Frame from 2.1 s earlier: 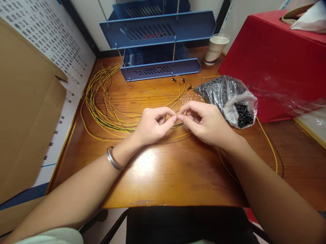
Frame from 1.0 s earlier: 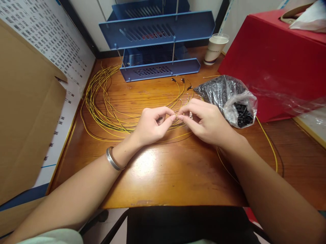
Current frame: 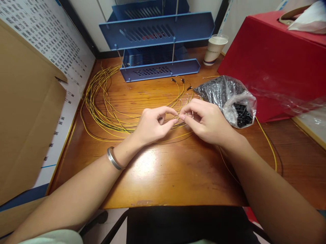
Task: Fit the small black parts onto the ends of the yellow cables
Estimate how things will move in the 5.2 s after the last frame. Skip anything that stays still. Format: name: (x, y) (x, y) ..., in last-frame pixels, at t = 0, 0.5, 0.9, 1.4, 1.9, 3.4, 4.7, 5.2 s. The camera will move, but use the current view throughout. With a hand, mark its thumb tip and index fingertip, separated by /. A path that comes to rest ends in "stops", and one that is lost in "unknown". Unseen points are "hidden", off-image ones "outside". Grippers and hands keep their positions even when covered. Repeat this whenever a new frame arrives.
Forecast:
left hand: (178, 120)/(177, 118) (177, 117)/(177, 121) (176, 116)/(176, 118) (178, 117)/(178, 117) (177, 117)/(178, 117) (178, 118)/(179, 115) (178, 119)/(177, 126) (178, 119)/(178, 124)

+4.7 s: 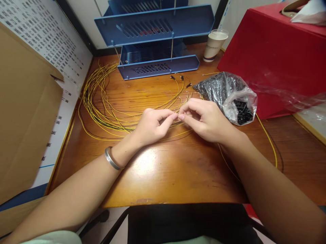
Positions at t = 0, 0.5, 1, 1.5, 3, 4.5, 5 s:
yellow cable: (178, 115) (179, 115) (180, 114) (181, 114) (180, 116) (184, 110) (184, 108)
left hand: (177, 116)/(176, 124) (177, 117)/(178, 122) (172, 115)/(176, 110) (177, 112)/(174, 110) (172, 114)/(174, 110) (171, 112)/(170, 106) (175, 113)/(180, 109)
right hand: (180, 117)/(182, 119) (182, 116)/(182, 117) (184, 114)/(184, 116) (184, 113)/(183, 116) (185, 117)/(183, 119) (187, 109)/(187, 111) (188, 108)/(188, 110)

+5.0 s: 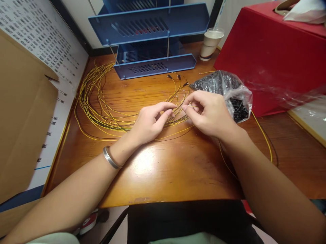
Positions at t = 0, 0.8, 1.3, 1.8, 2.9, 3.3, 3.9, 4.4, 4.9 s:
yellow cable: (181, 107) (179, 108) (177, 109) (176, 110) (178, 110) (178, 111) (176, 112) (176, 114) (177, 118)
left hand: (172, 112)/(177, 108) (174, 113)/(173, 109) (176, 114)/(174, 110) (175, 114)/(174, 111) (175, 114)/(174, 110) (175, 116)/(175, 113) (173, 113)/(173, 111) (174, 116)/(176, 113) (175, 119)/(177, 118)
right hand: (185, 107)/(185, 109) (182, 109)/(182, 110) (179, 110)/(180, 112) (178, 112)/(180, 112) (181, 111)/(182, 114) (180, 113)/(182, 115) (179, 114)/(179, 116) (179, 116)/(180, 118) (180, 118)/(181, 120)

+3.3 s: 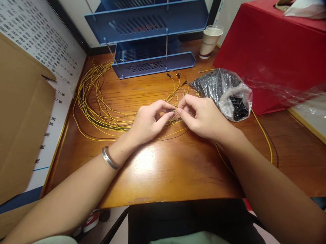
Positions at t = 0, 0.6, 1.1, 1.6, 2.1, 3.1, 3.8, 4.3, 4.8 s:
yellow cable: (177, 110) (175, 111) (176, 113) (176, 117) (177, 119) (176, 105) (175, 108) stops
small black connector part: (171, 110) (169, 109) (171, 111) (172, 115) (164, 108) (166, 107) stops
left hand: (174, 115)/(174, 112) (172, 113)/(172, 110) (173, 115)/(175, 112) (174, 118)/(177, 117) (168, 110)/(168, 113) (172, 111)/(171, 104) (173, 112)/(172, 109) stops
right hand: (179, 112)/(181, 114) (178, 113)/(178, 115) (178, 115)/(179, 117) (180, 117)/(180, 119) (180, 119)/(181, 122) (179, 106)/(178, 108) (178, 110)/(178, 111) stops

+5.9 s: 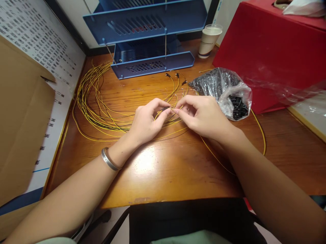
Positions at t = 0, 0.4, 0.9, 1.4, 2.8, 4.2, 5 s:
yellow cable: (173, 110) (175, 110) (174, 113) (174, 116) (174, 119) (169, 114) (163, 111)
small black connector part: (168, 108) (169, 109) hidden hidden hidden (174, 114) (169, 115)
left hand: (172, 111)/(171, 109) (174, 112)/(173, 111) (176, 112)/(172, 121) (175, 112)/(170, 122) (176, 115)/(170, 124) (174, 111)/(172, 114) (168, 94)/(157, 121)
right hand: (176, 111)/(177, 113) (177, 112)/(177, 114) (176, 115)/(175, 113) (175, 117)/(173, 115) (175, 120)/(171, 118) (172, 118)/(173, 123) (170, 120)/(181, 128)

